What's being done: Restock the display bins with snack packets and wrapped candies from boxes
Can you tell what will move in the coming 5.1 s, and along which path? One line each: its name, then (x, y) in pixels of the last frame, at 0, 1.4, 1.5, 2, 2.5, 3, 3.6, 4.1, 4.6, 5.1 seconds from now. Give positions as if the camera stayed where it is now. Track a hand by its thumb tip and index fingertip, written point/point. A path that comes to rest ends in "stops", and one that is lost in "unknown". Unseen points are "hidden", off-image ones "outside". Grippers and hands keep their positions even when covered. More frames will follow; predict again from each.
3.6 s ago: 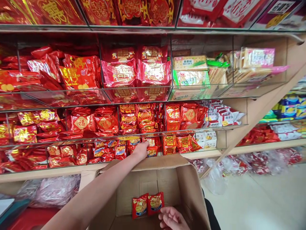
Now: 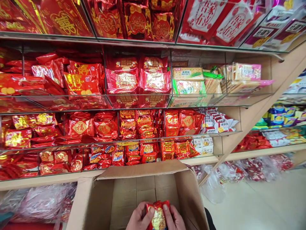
red snack packet with gold and blue print: (158, 217) (149, 168) (149, 168) (149, 169) (150, 169) (148, 167) (145, 147) (138, 145) (138, 146) (141, 146)
left hand: (154, 210)/(154, 208) (143, 157)/(146, 161) (144, 157)/(146, 161) (145, 159)/(146, 164) (148, 164)/(147, 159) (148, 165)/(146, 162) (142, 143)/(143, 142) stops
right hand: (165, 204)/(163, 214) (156, 160)/(156, 165) (156, 160)/(156, 165) (156, 161)/(155, 166) (156, 162)/(156, 165) (153, 171)/(155, 164) (155, 165)/(156, 159) (154, 164)/(154, 163) (154, 165)/(153, 165) (153, 166)/(153, 166)

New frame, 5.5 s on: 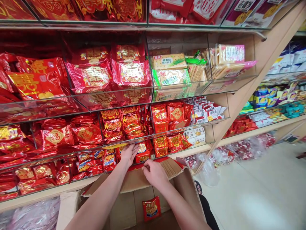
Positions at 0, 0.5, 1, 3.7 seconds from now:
red snack packet with gold and blue print: (134, 148) (134, 149) (139, 149) (151, 218)
left hand: (135, 144)/(135, 143) (134, 142)/(135, 144) (141, 145)/(139, 150) (140, 225)/(145, 224)

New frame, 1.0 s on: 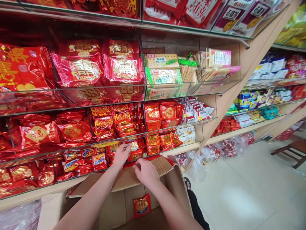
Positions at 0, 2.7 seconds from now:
red snack packet with gold and blue print: (131, 148) (140, 215)
left hand: (133, 144)/(131, 148) (129, 223)/(134, 221)

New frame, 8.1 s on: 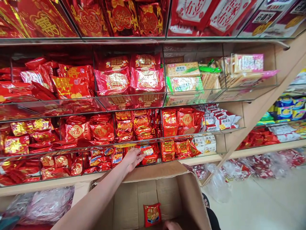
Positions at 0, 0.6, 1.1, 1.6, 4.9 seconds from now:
left hand: (141, 149)/(141, 149) (148, 226)/(143, 228) (149, 217)/(146, 213) outside/(150, 214) (149, 163)/(149, 162)

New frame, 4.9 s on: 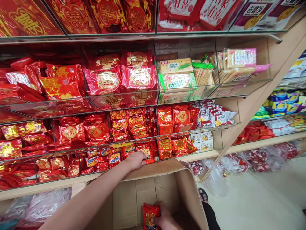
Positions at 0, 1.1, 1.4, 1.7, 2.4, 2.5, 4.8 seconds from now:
left hand: (146, 162)/(146, 161) (143, 157)/(140, 157) (142, 158)/(142, 143) (142, 158)/(148, 146) (139, 154)/(140, 149) (135, 154)/(136, 150) (142, 143)/(143, 143)

